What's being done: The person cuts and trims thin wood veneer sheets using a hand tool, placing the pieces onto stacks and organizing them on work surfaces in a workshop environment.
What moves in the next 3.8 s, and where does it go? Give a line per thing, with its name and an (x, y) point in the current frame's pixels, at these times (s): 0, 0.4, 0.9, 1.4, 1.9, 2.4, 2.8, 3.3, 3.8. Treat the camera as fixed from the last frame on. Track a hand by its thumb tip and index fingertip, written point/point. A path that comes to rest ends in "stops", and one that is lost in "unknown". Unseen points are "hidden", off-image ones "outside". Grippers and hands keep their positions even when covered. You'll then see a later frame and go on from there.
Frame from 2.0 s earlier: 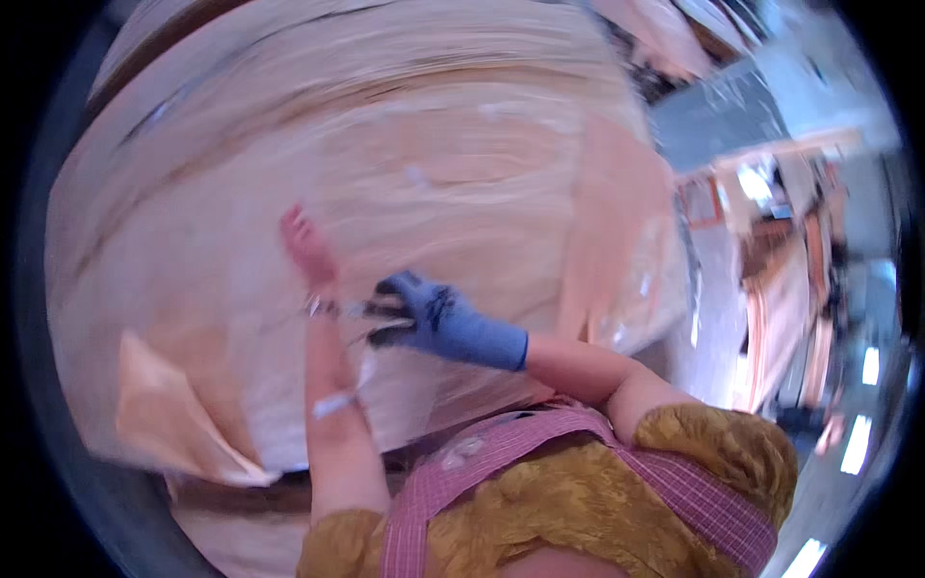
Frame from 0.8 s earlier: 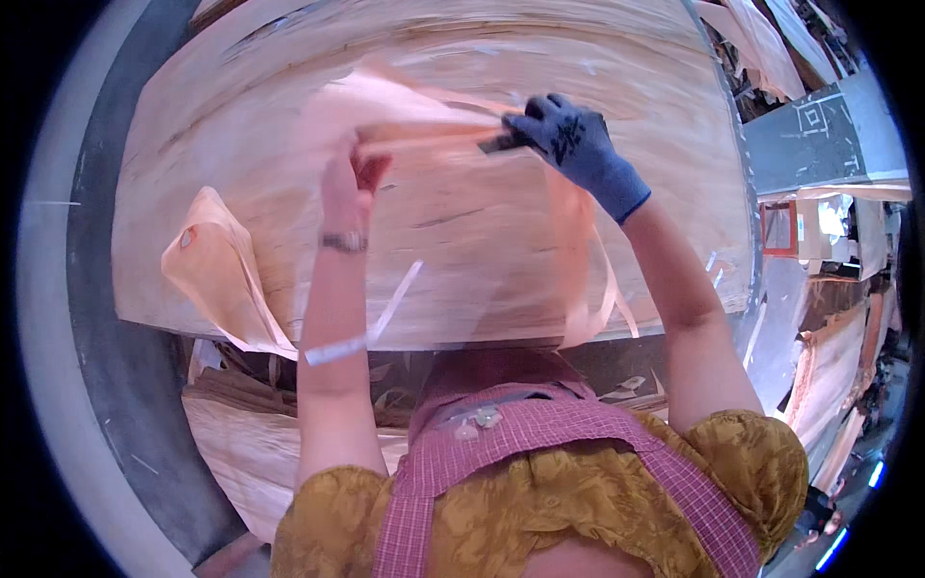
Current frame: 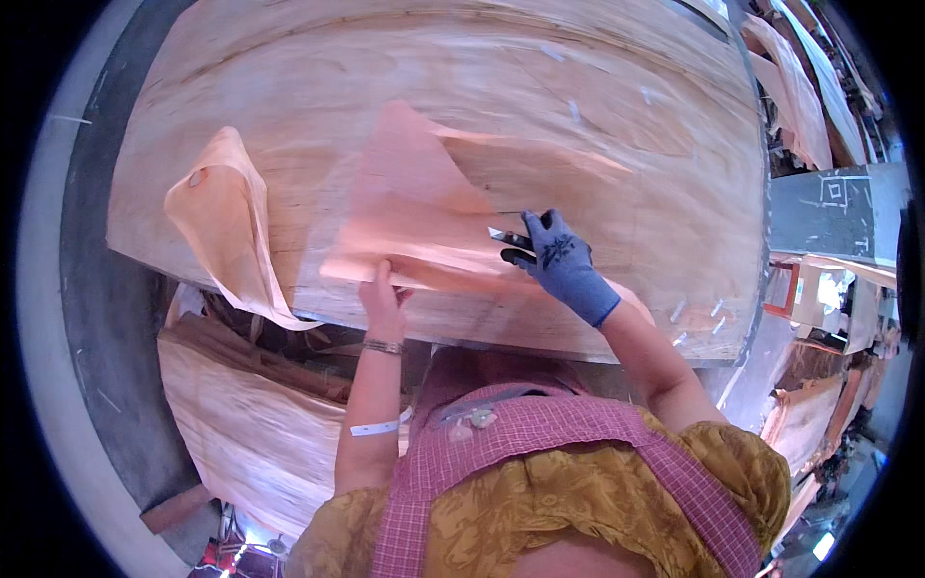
utility knife: (510, 238) (530, 316) (589, 258) (641, 201) (476, 201) (384, 180) (388, 191) (537, 233) (394, 160)
long pink veneer piece: (441, 224) (386, 247) (489, 87) (463, 183) (440, 205) (664, 232) stops
left hand: (385, 260)/(391, 261) (318, 257)/(327, 259) (368, 48)/(382, 49) (393, 213)/(398, 206) (374, 242)/(371, 239) (367, 191)/(354, 175) (360, 186)/(352, 175) (391, 187)/(348, 173) (394, 178)/(335, 150)
right hand: (510, 255)/(531, 217) (520, 335)/(526, 310) (737, 161)/(735, 143) (638, 226)/(646, 189) (475, 223)/(493, 206) (405, 200)/(403, 184) (407, 205)/(408, 192) (556, 238)/(557, 231) (410, 165)/(407, 160)

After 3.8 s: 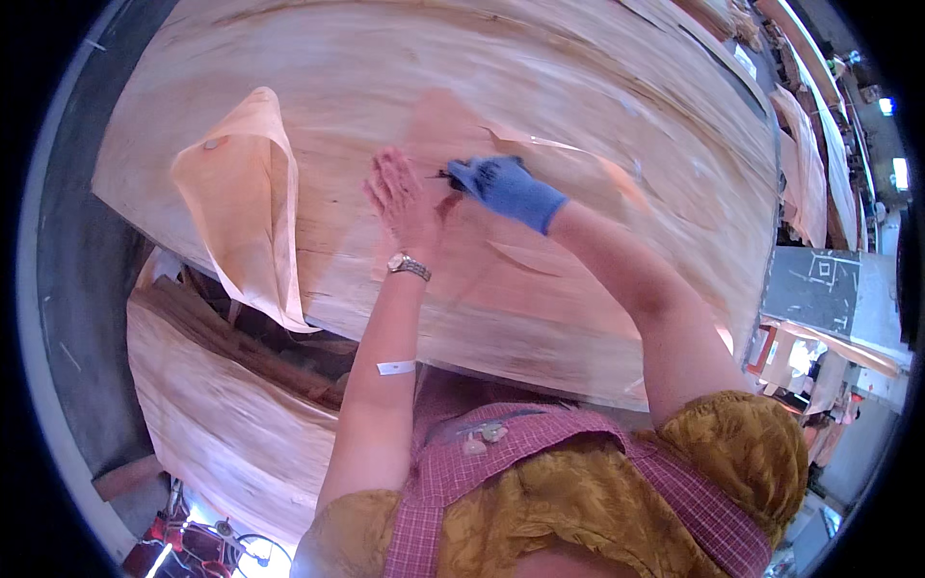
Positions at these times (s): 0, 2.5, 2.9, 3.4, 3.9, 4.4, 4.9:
utility knife: (449, 173) hidden (487, 355) (530, 199) (569, 205) (589, 292) (501, 205)
white tape strip: (396, 367) (396, 367) (431, 373) (499, 195) (530, 211) (567, 293) (472, 219)
left hand: (445, 192)/(391, 147) (477, 197)/(468, 192) (481, 212)/(478, 197) (474, 214)/(486, 186) (477, 208)/(500, 184) (544, 306)/(567, 282) (428, 238)/(429, 211)
right hand: (467, 183)/(464, 176) (454, 329)/(442, 299) (496, 362)/(486, 350) (510, 214)/(508, 219) (552, 227)/(549, 234) (571, 305)/(565, 307) (486, 232)/(481, 234)

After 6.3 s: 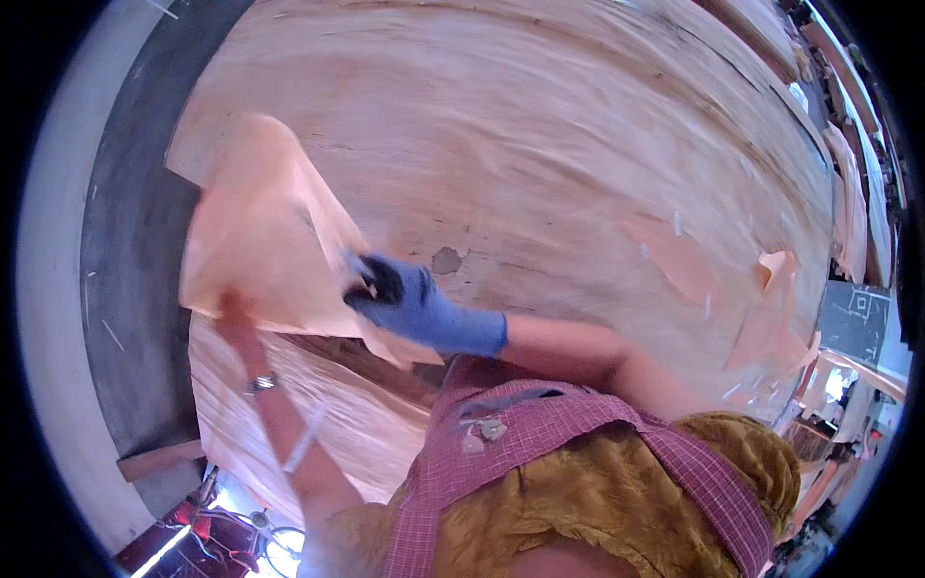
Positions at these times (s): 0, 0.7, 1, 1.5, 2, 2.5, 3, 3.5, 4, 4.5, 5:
utility knife: (360, 269) (671, 166) (690, 298) (771, 367) (761, 354) (745, 340) (690, 298) (626, 302) (583, 276) (565, 272) (540, 265)
long pink veneer piece: (766, 340) (766, 340) (766, 340) (766, 340) (766, 340) (784, 354) (642, 283) (572, 270) (528, 275) (499, 289) (484, 286)
curled peach veneer sheet with knot: (275, 231) (625, 128) (579, 135) (564, 93) (593, 79) (635, 88) (629, 117) stops
left hand: (276, 261)/(267, 254) (510, 239)/(471, 179) (406, 161)/(412, 157) (432, 116)/(428, 110) (450, 97)/(441, 82) (580, 206)/(581, 186) (580, 290)/(581, 279) (489, 251)/(482, 216) (426, 233)/(415, 221) (416, 244)/(396, 228) (449, 274)/(433, 253)
right hand: (378, 265)/(384, 238) (660, 158)/(654, 155) (685, 298)/(689, 294) (764, 361)/(766, 372) (760, 352)/(767, 366) (736, 337)/(738, 342) (680, 306)/(701, 286) (627, 318)/(627, 299) (585, 296)/(589, 288) (564, 289)/(572, 281) (536, 280)/(548, 269)

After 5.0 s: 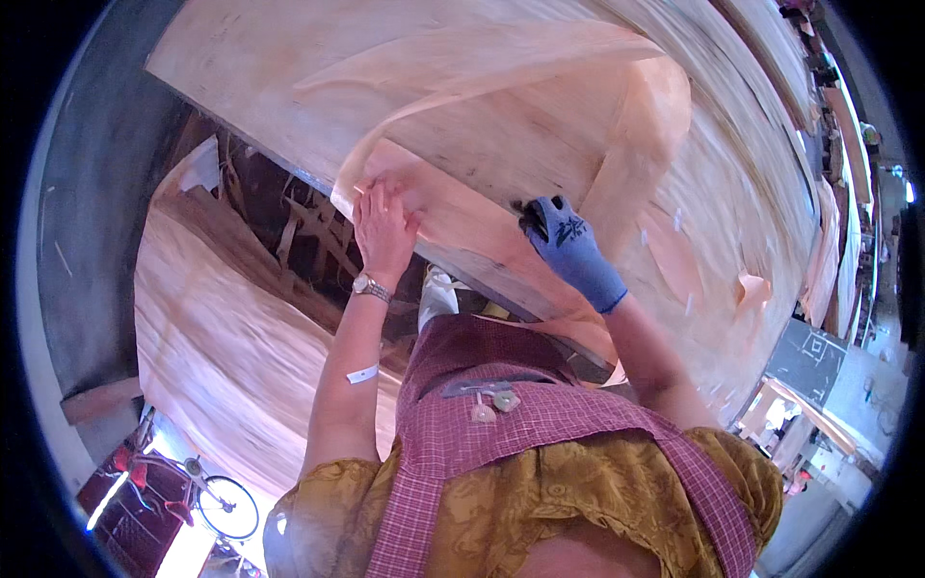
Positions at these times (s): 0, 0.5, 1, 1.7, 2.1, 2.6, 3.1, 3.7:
utility knife: (525, 211) (513, 226) (502, 239) (410, 167) (527, 249) (452, 238) (452, 232) (462, 218)
long pink veneer piece: (477, 224) (543, 351) stops
small leaf-shaped veneer patch: hidden hidden hidden hidden (453, 208) (436, 196) stops
left hand: (414, 211)/(398, 185) (386, 182)/(384, 163) (417, 194)/(386, 162) (425, 195)/(381, 153) (421, 198)/(382, 160) (391, 176)/(390, 149) (373, 202)/(387, 185) (402, 208)/(411, 175)
right hand: (519, 226)/(532, 217) (406, 214)/(412, 190) (522, 248)/(514, 235) (442, 172)/(429, 159) (544, 263)/(546, 243) (465, 251)/(463, 234) (461, 249)/(461, 230) (462, 238)/(468, 221)

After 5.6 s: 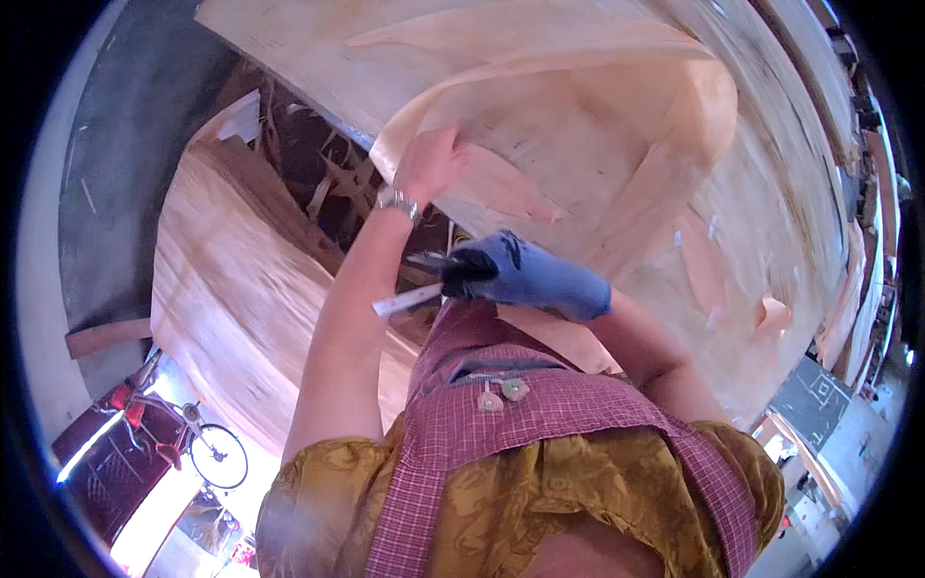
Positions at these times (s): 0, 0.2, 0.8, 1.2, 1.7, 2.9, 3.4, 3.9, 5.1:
utility knife: (432, 262) (504, 155) (486, 138) (530, 155) (570, 175) (719, 187) (690, 140) (735, 424) (697, 519)
curled peach veneer sheet with knot: (687, 90) (687, 90) (687, 90) (687, 90) (687, 90) (647, 89) (652, 81) (735, 383) (754, 463)
white tape strip: (408, 299) (457, 171) (436, 138) (485, 163) (539, 195) hidden hidden hidden hidden
left hand: (455, 160)/(452, 144) (468, 177)/(450, 147) (457, 179)/(458, 145) (476, 179)/(475, 149) (515, 205)/(534, 178) (400, 55)/(404, 50) (380, 11)/outside (811, 151)/(776, 104) (811, 441)/(814, 434)
right hand: (452, 283)/(453, 272) (499, 189)/(503, 189) (472, 159)/(472, 164) (520, 173)/(535, 169) (556, 193)/(556, 204) (704, 178)/(701, 185) (690, 151)/(694, 153) (722, 428)/(720, 422) (695, 519)/(693, 519)

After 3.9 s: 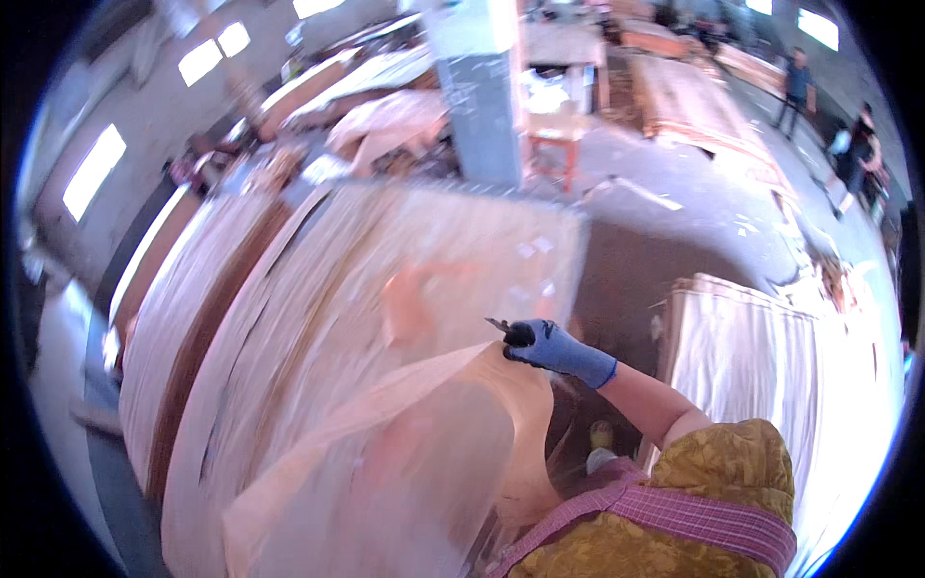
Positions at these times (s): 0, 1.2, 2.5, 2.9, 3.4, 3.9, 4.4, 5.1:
utility knife: (502, 327) (660, 146) (375, 166) (378, 158) (377, 128) (394, 116) (409, 119) (414, 111)
curled peach veneer sheet with knot: (455, 379) (568, 143) (394, 130) (369, 162) hidden hidden hidden hidden
large pink veneer sheet: (387, 127) (387, 127) (387, 127) (387, 127) (387, 127) (387, 127) (388, 123) (404, 147)
left hand: outside (485, 117)/(478, 119) (474, 189)/(479, 200) (354, 134)/(343, 143) (334, 60)/(313, 55) (334, 61)/(327, 54) (362, 123)/(361, 130) (354, 177)/(359, 180)
right hand: (509, 352)/(511, 347) (662, 150)/(663, 151) (385, 164)/(379, 168) (383, 155)/(381, 159) (378, 128)/(379, 131) (391, 118)/(398, 113) (409, 119)/(410, 118) (413, 113)/(413, 109)

